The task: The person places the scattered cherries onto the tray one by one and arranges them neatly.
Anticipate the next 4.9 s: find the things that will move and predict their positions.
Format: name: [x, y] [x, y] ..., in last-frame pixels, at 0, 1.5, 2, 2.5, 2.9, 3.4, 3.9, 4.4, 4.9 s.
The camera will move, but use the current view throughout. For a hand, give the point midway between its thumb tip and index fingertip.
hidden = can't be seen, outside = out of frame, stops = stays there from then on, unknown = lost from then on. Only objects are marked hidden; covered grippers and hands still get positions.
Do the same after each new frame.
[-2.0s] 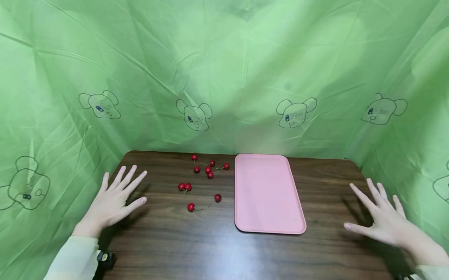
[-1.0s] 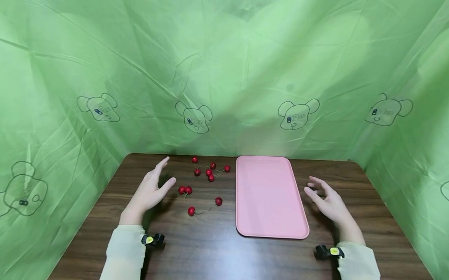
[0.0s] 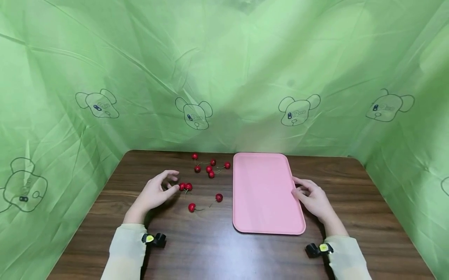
red cherry: [189, 187] [191, 189] [193, 190] [192, 189] [192, 189] [192, 187] [217, 170] [244, 164] [270, 168]
left hand: [176, 181] [190, 192] [193, 192] [190, 191] [191, 191] [192, 189] [217, 173] [244, 164] [271, 169]

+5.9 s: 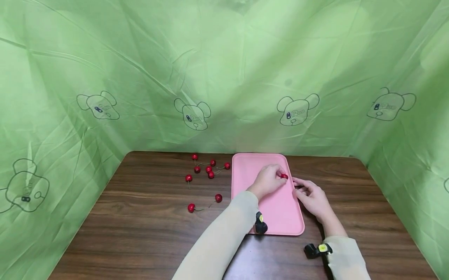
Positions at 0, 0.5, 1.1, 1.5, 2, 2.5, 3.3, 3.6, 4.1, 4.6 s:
left hand: [286, 178] [285, 179] [282, 173] [272, 170] [242, 161] [206, 158] [186, 172] [187, 175] [186, 178] [187, 180]

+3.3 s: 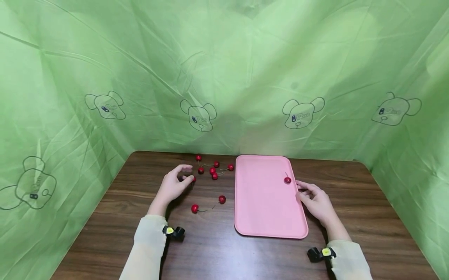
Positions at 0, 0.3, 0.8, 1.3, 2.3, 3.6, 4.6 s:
left hand: [190, 173] [191, 175] [190, 179] [191, 180] stops

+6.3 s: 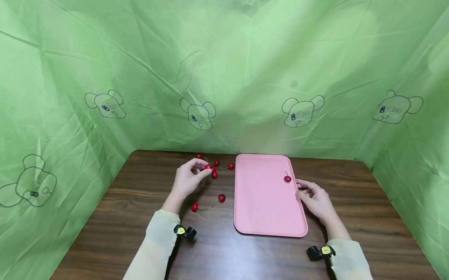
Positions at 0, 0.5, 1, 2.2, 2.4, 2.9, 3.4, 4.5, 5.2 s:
red cherry: [208, 167] [228, 160] [250, 161] [274, 173] [276, 174] [275, 176] stops
left hand: [207, 169] [228, 161] [250, 161] [275, 174] [277, 175] [276, 177] [276, 177] [271, 167] [256, 165]

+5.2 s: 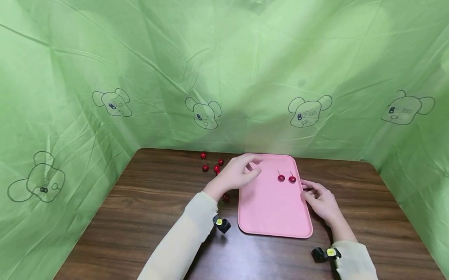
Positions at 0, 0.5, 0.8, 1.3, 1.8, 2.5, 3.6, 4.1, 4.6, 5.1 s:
left hand: [261, 165] [229, 176] [215, 184] [200, 196] [197, 203] [198, 205] [199, 204] [197, 201] stops

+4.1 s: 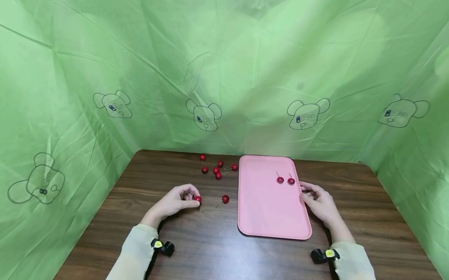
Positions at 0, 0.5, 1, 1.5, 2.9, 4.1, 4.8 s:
red cherry: [198, 199] [199, 198] [199, 198] [200, 194] [244, 167] [266, 177] [268, 178]
left hand: [197, 202] [197, 200] [197, 201] [200, 196] [244, 168] [266, 178] [269, 180]

